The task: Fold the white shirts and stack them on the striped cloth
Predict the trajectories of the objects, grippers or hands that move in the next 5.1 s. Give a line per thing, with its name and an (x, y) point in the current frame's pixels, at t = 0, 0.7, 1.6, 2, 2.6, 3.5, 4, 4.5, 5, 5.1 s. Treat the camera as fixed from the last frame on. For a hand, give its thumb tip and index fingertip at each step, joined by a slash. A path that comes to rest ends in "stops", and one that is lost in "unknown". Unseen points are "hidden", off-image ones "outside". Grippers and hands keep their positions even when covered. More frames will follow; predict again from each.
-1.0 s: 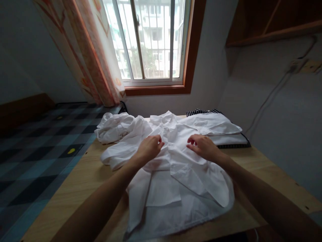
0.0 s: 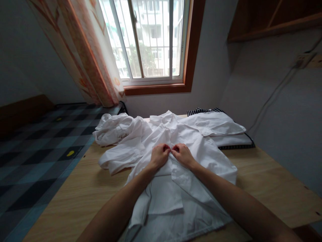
left hand: (169, 150)/(171, 151) (170, 148)/(171, 149) (172, 149)/(172, 148) (159, 138)/(159, 138) (175, 149)/(172, 148) (179, 148)/(176, 150) (177, 147)/(178, 147) (178, 150)/(178, 150) (107, 127)/(105, 129) (100, 129)/(95, 126)
right hand: (172, 150)/(172, 152) (173, 148)/(173, 150) (172, 146)/(171, 149) (187, 133)/(188, 136) (184, 138)/(185, 133) (178, 147)/(178, 149) (177, 146)/(175, 149) (177, 147)/(177, 151) (240, 131)/(238, 132) (233, 133)/(232, 130)

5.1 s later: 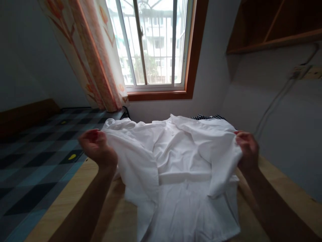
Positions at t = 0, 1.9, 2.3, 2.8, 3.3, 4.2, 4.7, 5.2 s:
white button-up shirt: (179, 169) hidden (116, 137) (113, 139) (109, 138) (111, 140) stops
white collared shirt: (234, 147) (234, 147) (234, 147) (234, 147) (222, 135) (187, 161) (185, 172) (193, 177)
right hand: (234, 140)/(234, 137) (170, 189)/(164, 178) (177, 176)/(172, 168) (210, 146)/(215, 140) (214, 142)/(215, 144) (204, 147)/(204, 143) (195, 155)/(190, 155) (185, 146)/(187, 144)

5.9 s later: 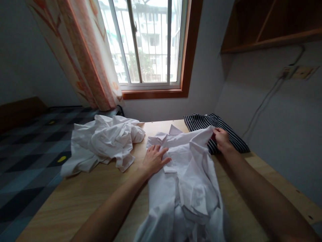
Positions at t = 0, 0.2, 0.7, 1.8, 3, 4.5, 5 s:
white collared shirt: (184, 178) (186, 180) (177, 181) (174, 178) (175, 178) (177, 185) (176, 183)
left hand: (170, 158)/(168, 149) (170, 154)/(165, 154) (146, 144)/(147, 145) (163, 143)/(165, 143) unknown
right hand: (211, 128)/(213, 130) (205, 125)/(206, 123) (168, 144)/(169, 141) (168, 142)/(167, 143) (168, 140)/(167, 140) (174, 146)/(173, 144) (172, 148)/(170, 146)

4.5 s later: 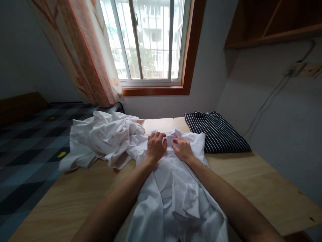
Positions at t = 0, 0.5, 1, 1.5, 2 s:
left hand: (164, 140)/(166, 137) (169, 146)/(169, 147) (169, 143)/(167, 144) (170, 143)/(167, 144) (171, 144)/(169, 145)

